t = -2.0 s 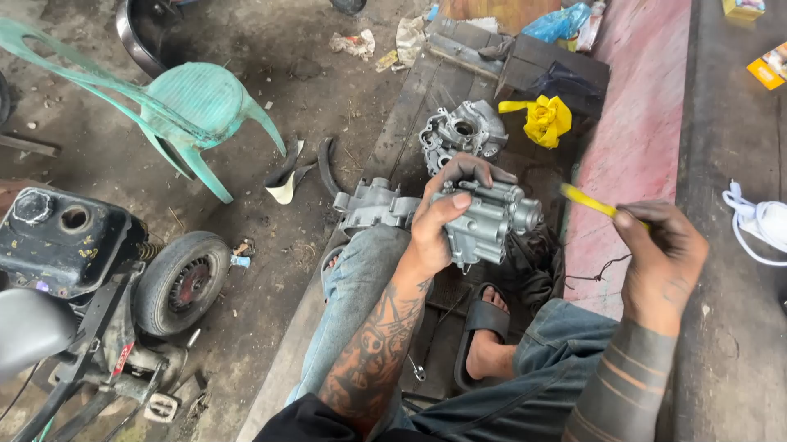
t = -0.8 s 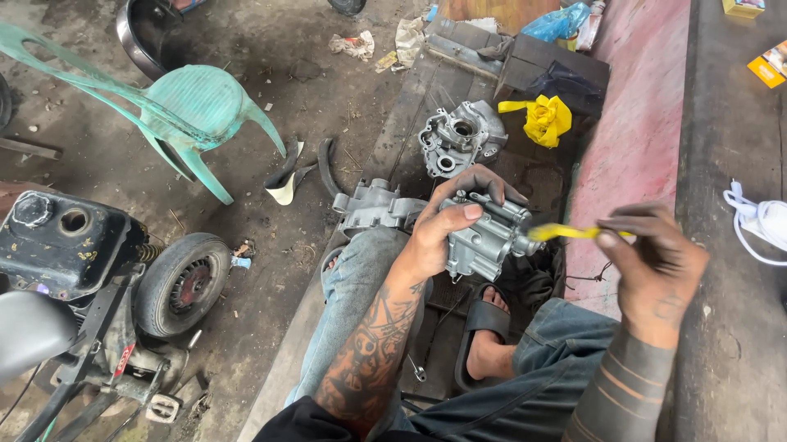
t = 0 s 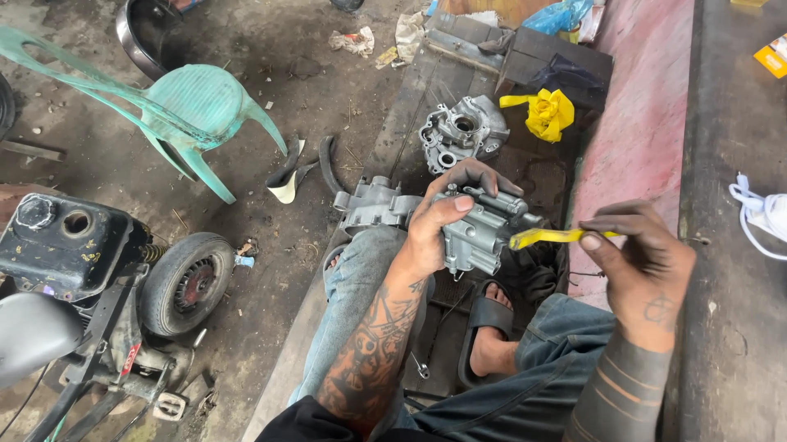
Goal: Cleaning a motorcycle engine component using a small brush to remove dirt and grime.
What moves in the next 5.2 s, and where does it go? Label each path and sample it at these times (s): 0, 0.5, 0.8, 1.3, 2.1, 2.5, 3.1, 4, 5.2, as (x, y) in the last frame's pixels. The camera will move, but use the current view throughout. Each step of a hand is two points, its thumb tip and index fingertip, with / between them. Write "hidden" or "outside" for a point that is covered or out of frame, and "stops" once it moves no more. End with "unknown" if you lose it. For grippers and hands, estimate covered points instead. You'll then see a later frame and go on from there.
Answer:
silver metal engine component: (486, 228) (487, 229) (487, 226) (483, 229) (492, 223) (487, 208) (471, 206) (461, 200) (444, 193)
small yellow-handled brush: (566, 236) (595, 217) (587, 215) (575, 227) (565, 219) (563, 216) (551, 239) (557, 239) (539, 208)
left hand: (468, 204)/(494, 196) (470, 203)/(494, 193) (469, 200)/(493, 191) (472, 202)/(495, 192) (485, 206)/(497, 190) (494, 210)/(489, 187) (461, 199)/(467, 178) (441, 189)/(451, 166) (412, 180)/(423, 162)
right hand: (579, 235)/(590, 224) (606, 219)/(617, 211) (597, 220)/(606, 215) (588, 226)/(591, 219) (585, 221)/(583, 218) (580, 245)/(574, 226) (579, 272)/(569, 255) (580, 277)/(572, 251) (551, 242)/(556, 204)

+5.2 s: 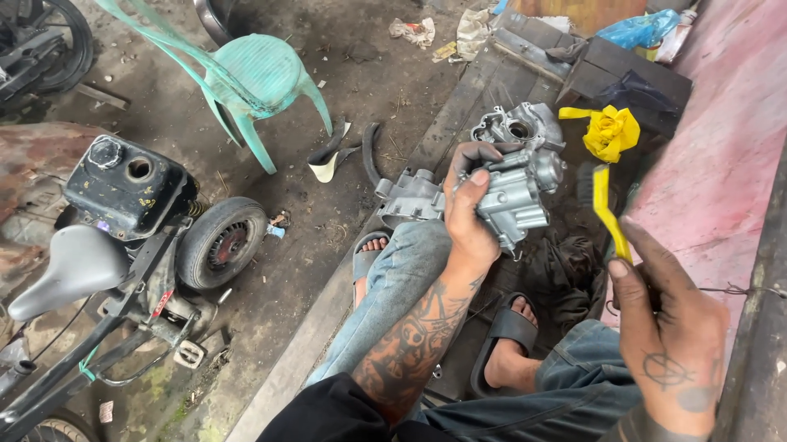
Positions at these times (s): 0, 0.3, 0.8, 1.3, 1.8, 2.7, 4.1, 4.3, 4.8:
silver metal engine component: (515, 196) (517, 195) (515, 193) (521, 200) (522, 199) (532, 206) (531, 208) (529, 206) (526, 202)
small yellow-handled brush: (612, 227) (591, 237) (580, 251) (577, 235) (573, 244) (583, 234) (597, 253) (583, 240) (573, 233)
left hand: (485, 177)/(497, 161) (487, 175)/(501, 161) (484, 173)/(497, 158) (493, 177)/(509, 164) (494, 180)/(508, 160) (506, 178)/(524, 166) (508, 176)/(525, 168) (505, 176)/(523, 167) (498, 173)/(517, 166)
right hand: (621, 265)/(632, 226) (600, 275)/(607, 227) (591, 290)/(593, 236) (586, 274)/(584, 224) (581, 281)/(580, 230) (590, 273)/(589, 222) (617, 289)/(604, 244) (596, 281)/(587, 229) (582, 271)/(579, 221)

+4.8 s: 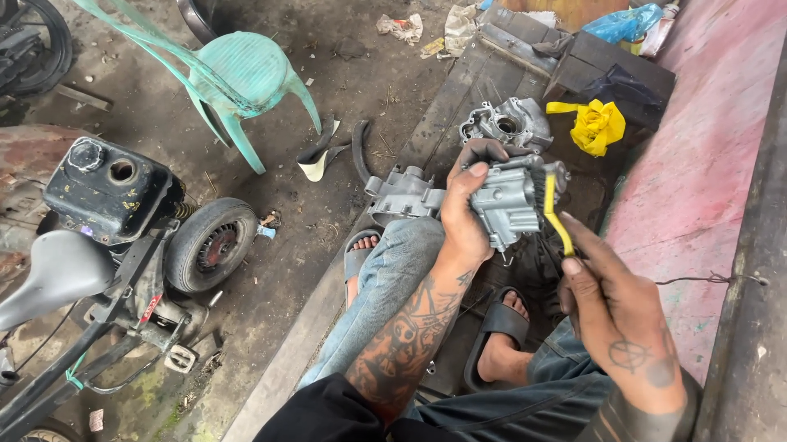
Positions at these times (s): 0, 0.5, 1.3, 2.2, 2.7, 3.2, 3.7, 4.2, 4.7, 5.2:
small yellow-handled brush: (559, 227) (580, 225) (571, 220) (557, 240) (566, 241) (574, 232) (569, 229) (564, 237) (572, 246) (573, 240)
right hand: (569, 265)/(564, 215) (591, 271)/(597, 219) (577, 266)/(581, 212) (571, 277)/(563, 224) (581, 279)/(570, 228) (590, 283)/(594, 227) (582, 277)/(581, 223) (581, 280)/(577, 226) (593, 287)/(583, 231) (595, 281)/(587, 229)

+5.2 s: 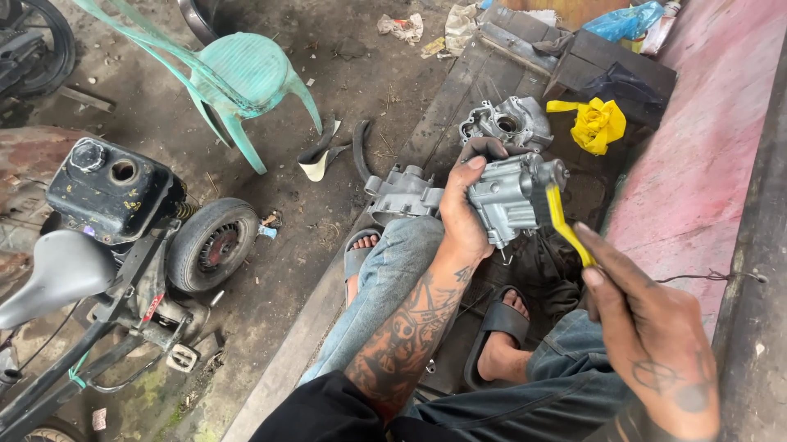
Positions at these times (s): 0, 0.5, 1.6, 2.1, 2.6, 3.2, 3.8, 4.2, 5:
small yellow-handled brush: (571, 237) (569, 227) (568, 230) (575, 243) (569, 237) (575, 235) (572, 240) (655, 207) (701, 55)
right hand: (593, 278)/(585, 226) (589, 267)/(582, 219) (587, 272)/(583, 221) (597, 282)/(589, 229) (589, 278)/(584, 223) (595, 270)/(587, 220) (596, 278)/(585, 228) (661, 239)/(672, 186) (643, 59)/(643, 32)

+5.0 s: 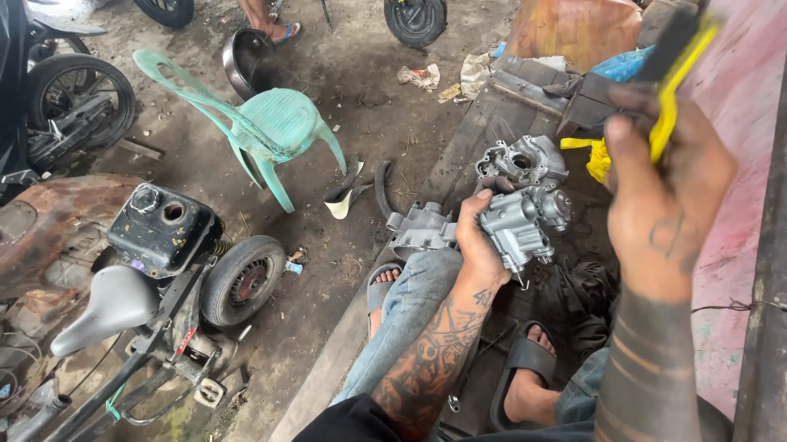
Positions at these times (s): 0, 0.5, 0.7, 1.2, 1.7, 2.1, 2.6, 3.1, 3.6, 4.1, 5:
silver metal engine component: (523, 226) (521, 226) (521, 227) (519, 230) (522, 231) (535, 238) (535, 236) (537, 240) (534, 241) (535, 236) (537, 242)
small yellow-handled brush: (665, 110) (588, 253) (617, 250) (587, 250) (626, 248) (603, 252) (649, 251) (626, 241) (606, 258) (648, 254) (651, 248)
left hand: (486, 195)/(507, 189) (488, 196)/(507, 190) (491, 200)/(509, 191) (493, 203)/(512, 195) (501, 202)/(515, 194) (526, 214)/(535, 207) (525, 212)/(533, 205) (528, 215)/(537, 207) (522, 216)/(531, 209) (522, 210)/(533, 203) (529, 217)/(539, 209)
right hand: (616, 114)/(617, 92) (592, 265)/(592, 255) (621, 256)/(623, 249) (591, 253)/(587, 242) (628, 254)/(639, 243) (608, 256)/(618, 248) (653, 255)/(665, 251) (631, 245)/(637, 235) (613, 263)/(617, 250) (652, 257)/(666, 254) (660, 250)/(670, 253)

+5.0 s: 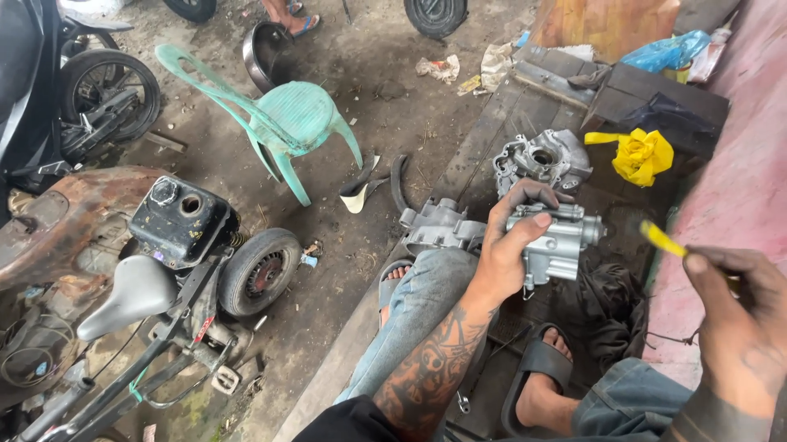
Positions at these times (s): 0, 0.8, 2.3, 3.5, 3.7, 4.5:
small yellow-handled brush: (681, 252) (673, 248) (682, 254) (703, 261) (676, 256) (696, 264)
left hand: (545, 216)/(557, 207) (559, 222)/(564, 212) stops
right hand: (691, 253)/(703, 257) (684, 250)/(688, 246) (694, 254)/(698, 248) (716, 257)/(711, 256) (683, 258)/(693, 248) (703, 265)/(713, 257)

